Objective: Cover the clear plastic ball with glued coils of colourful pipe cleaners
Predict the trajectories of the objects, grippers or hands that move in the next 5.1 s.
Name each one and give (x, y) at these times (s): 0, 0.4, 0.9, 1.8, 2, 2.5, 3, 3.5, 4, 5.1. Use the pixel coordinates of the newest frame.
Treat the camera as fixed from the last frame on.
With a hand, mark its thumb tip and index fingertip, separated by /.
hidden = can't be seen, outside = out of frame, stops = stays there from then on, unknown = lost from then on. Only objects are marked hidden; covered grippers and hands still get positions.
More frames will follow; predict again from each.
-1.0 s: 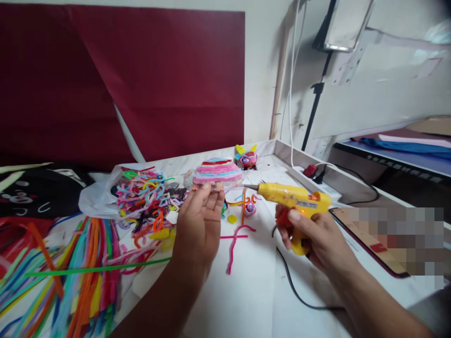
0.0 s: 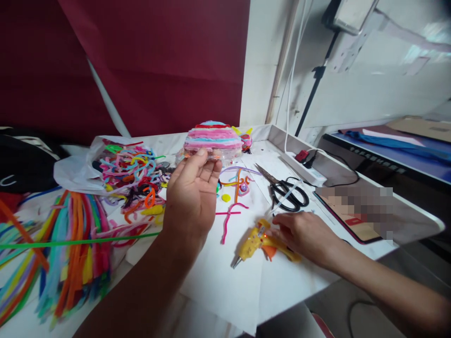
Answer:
plastic ball with striped pipe cleaner coils: (213, 141) (218, 146) (219, 148) (236, 159) (238, 161) (240, 163) stops
hot pink pipe cleaner: (228, 215) (228, 215) (224, 232) (252, 175) (253, 176) (254, 179) (253, 181) (252, 182) (251, 182) (247, 181)
left hand: (204, 152)/(197, 155) (211, 156)/(201, 158) (217, 160)/(205, 164) (239, 168)/(228, 166) (242, 170)/(230, 167) (244, 171)/(232, 169) (249, 173)/(231, 168) (250, 175)/(230, 170) (250, 174)/(232, 173) (247, 175)/(228, 176)
right hand: (268, 231)/(273, 233) (225, 232)/(225, 233) (228, 227)/(230, 230) (261, 181)/(258, 178) (261, 183)/(260, 184) (259, 186)/(260, 187) (257, 190)/(256, 188) (258, 190)/(254, 190) (260, 191)/(255, 185) (257, 193)/(250, 184)

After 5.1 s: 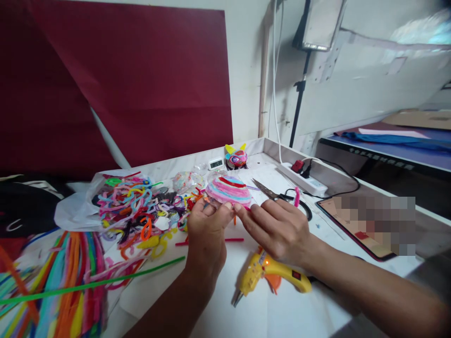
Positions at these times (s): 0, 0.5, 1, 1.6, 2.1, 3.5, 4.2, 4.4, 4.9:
plastic ball with striped pipe cleaner coils: (228, 192) (231, 192) (233, 192) (235, 192) (230, 189) (235, 193) (236, 193) (235, 191) (245, 191)
hot pink pipe cleaner: (238, 207) (246, 207) (248, 208) (248, 207) (248, 203) (254, 209) (250, 207) (249, 206) (259, 206)
left hand: (235, 202)/(217, 205) (234, 200)/(225, 202) (233, 200)/(224, 205) (232, 201)/(223, 204) (217, 198)/(211, 203) (220, 200)/(213, 206) (222, 198)/(212, 202) (222, 198)/(213, 203) (233, 201)/(223, 187)
right hand: (248, 220)/(239, 211) (260, 223)/(248, 212) (261, 225)/(250, 213) (260, 225)/(250, 214) (262, 209)/(248, 211) (252, 212)/(265, 211) (250, 210)/(250, 182) (248, 210)/(250, 182) (259, 209)/(264, 180)

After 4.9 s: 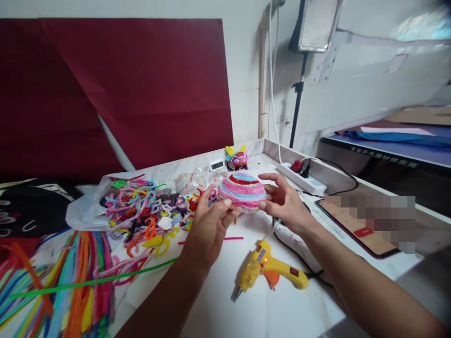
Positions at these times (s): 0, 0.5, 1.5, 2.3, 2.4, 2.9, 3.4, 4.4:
left hand: (231, 200)/(222, 187) (235, 198)/(228, 182) (237, 199)/(235, 182) (249, 206)/(231, 185) (249, 206)/(232, 186) (250, 206)/(231, 187) (244, 208)/(223, 186) (249, 208)/(225, 188)

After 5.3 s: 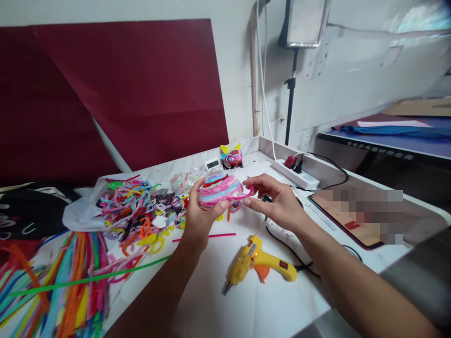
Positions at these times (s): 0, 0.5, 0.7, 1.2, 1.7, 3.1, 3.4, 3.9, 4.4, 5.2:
plastic ball with striped pipe cleaner coils: (221, 190) (220, 191) (219, 194) (207, 207) (199, 218) (198, 216) (195, 215) (194, 215) (188, 214) (197, 217)
yellow hot glue gun: (256, 259) (256, 259) (256, 259) (256, 259) (256, 259) (256, 259) (256, 259) (256, 260) (256, 257) (304, 211)
hot pink pipe cleaner: (242, 197) (242, 197) (241, 198) (230, 213) (225, 219) (224, 216) (223, 220) (224, 218) (218, 206) (227, 217)
left hand: (225, 202)/(204, 179) (227, 202)/(203, 177) (227, 205)/(202, 180) (220, 219)/(192, 194) (212, 227)/(184, 202) (209, 230)/(184, 207) (202, 229)/(180, 206) (201, 230)/(179, 206) (188, 221)/(174, 208) (196, 233)/(183, 208)
right hand: (243, 201)/(244, 186) (246, 198)/(249, 197) (245, 199)/(250, 203) (235, 215)/(235, 216) (232, 219)/(231, 223) (243, 209)/(239, 212) (252, 202)/(251, 201) (274, 273)/(267, 261) (276, 267)/(272, 266) (284, 233)/(286, 226)

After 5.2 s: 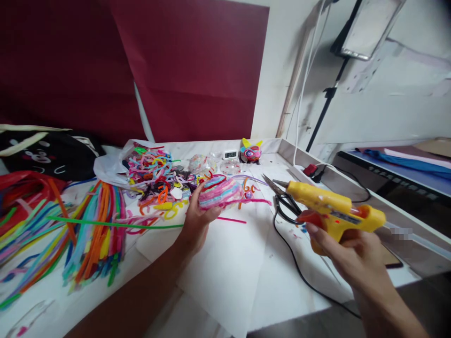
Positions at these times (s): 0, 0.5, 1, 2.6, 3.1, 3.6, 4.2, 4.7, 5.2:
plastic ball with striped pipe cleaner coils: (221, 192) (228, 198) (230, 202) stops
yellow hot glue gun: (331, 209) (308, 238) hidden (296, 259) (302, 260) (302, 260) (302, 257) (304, 252) (303, 252)
hot pink pipe cleaner: (248, 200) (255, 223) (259, 242) (258, 248) (261, 245) (261, 242) (261, 239) stops
left hand: (220, 205)/(207, 182) (226, 218)/(215, 185) (232, 224)/(220, 186) (234, 223)/(220, 187) (235, 225)/(221, 189) (235, 223)/(221, 188) stops
right hand: (305, 225)/(306, 220) (293, 255)/(290, 236) unknown

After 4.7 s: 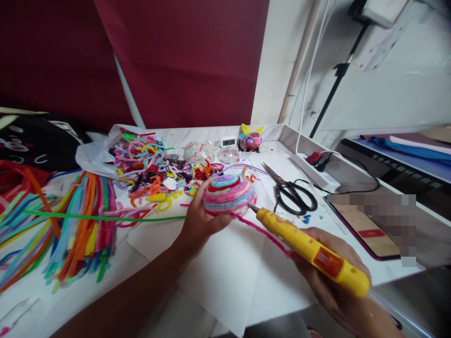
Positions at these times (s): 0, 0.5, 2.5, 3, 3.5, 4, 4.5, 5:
yellow hot glue gun: (310, 250) (309, 250) (314, 242) (317, 248) (314, 260) (302, 267) (313, 259) (315, 244)
hot pink pipe cleaner: (262, 232) (262, 231) (264, 232) (266, 235) (268, 238) (262, 253) (267, 237) (265, 235)
right hand: (297, 255)/(295, 240) (298, 256)/(296, 238) (302, 251)/(300, 235) (302, 257)/(302, 236) (301, 267)/(299, 247) (289, 262)/(287, 259) (302, 264)/(299, 246) (302, 253)/(301, 235)

